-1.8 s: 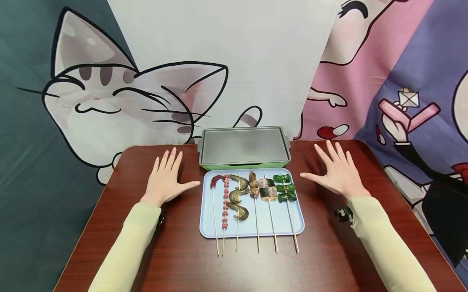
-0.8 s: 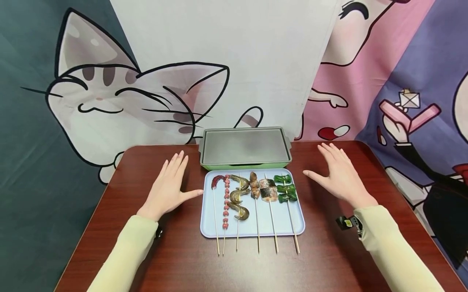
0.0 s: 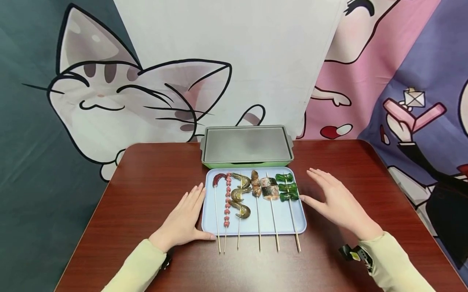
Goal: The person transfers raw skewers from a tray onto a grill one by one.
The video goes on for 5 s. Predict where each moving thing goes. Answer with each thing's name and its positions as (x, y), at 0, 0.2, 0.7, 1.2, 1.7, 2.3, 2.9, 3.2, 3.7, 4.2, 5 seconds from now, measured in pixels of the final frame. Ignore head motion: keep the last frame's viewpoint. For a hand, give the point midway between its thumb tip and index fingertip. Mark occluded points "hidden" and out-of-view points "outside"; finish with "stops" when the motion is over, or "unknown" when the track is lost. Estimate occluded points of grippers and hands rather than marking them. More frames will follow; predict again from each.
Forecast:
green pepper skewer: (287, 191) (287, 191) (287, 191) (287, 191) (288, 191) (290, 188) (288, 156) (289, 138) (280, 137) stops
right hand: (304, 185) (301, 192) (295, 204) (294, 215) (293, 218) (297, 218) (297, 191) (294, 168) (284, 157) (283, 159) (290, 156)

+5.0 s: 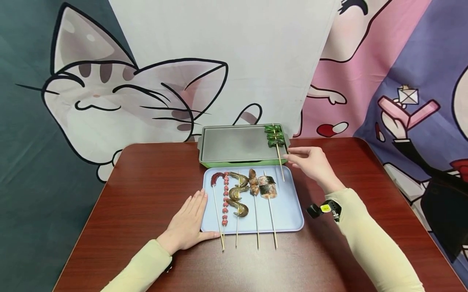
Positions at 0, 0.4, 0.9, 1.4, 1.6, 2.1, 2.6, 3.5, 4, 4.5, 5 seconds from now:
fish chunk skewer: (268, 188) (268, 188) (268, 188) (268, 188) (268, 188) (268, 188) (268, 188) (269, 187) (266, 185) (264, 175) (267, 141)
right hand: (287, 154) (291, 162) (295, 180) (283, 199) (279, 205) (272, 217) (271, 218) (276, 215) (276, 215) (276, 207) (276, 174)

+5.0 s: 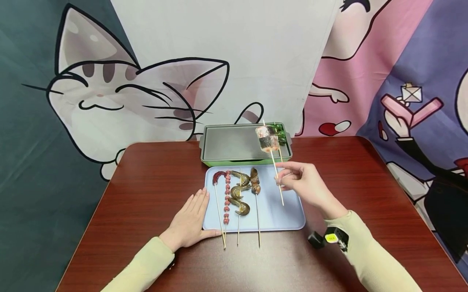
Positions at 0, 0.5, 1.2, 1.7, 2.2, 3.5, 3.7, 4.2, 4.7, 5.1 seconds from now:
fish chunk skewer: (268, 140) (262, 128) (261, 137) stops
right hand: (277, 173) (266, 153) (264, 156) (269, 149) (269, 146) (262, 206) (260, 212) (257, 215) (258, 215) (260, 213)

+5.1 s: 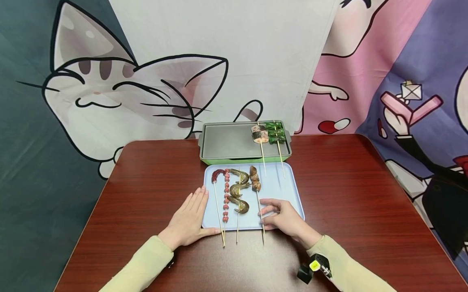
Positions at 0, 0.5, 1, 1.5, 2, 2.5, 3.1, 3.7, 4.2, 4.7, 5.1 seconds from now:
brown meat skewer: (255, 182) (256, 182) (257, 179) (253, 176) (250, 164) (255, 134) (249, 125) (247, 134) stops
right hand: (260, 212) (261, 212) (264, 211) (263, 211) (261, 200) (260, 171) (253, 153) (251, 157) (255, 152) (256, 164) (254, 187)

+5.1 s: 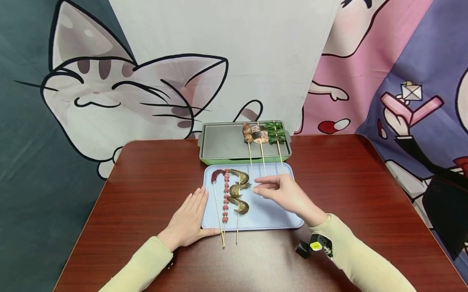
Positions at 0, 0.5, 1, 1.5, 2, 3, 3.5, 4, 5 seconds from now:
shrimp skewer: (236, 190) (236, 190) (236, 190) (236, 191) (237, 190) (238, 190) (233, 189) (228, 178) (233, 124)
right hand: (254, 188) (248, 215) (240, 231) (236, 229) (237, 229) (244, 229) (243, 231) (240, 223) (238, 163)

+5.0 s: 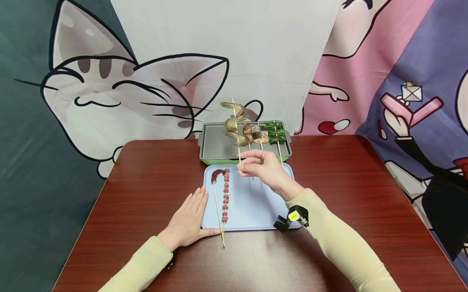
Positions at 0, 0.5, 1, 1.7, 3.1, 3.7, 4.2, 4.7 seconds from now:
shrimp skewer: (233, 124) (233, 134) (234, 138) stops
right hand: (238, 163) (236, 162) (236, 165) (237, 164) (232, 226) (224, 230) (223, 232) (222, 234)

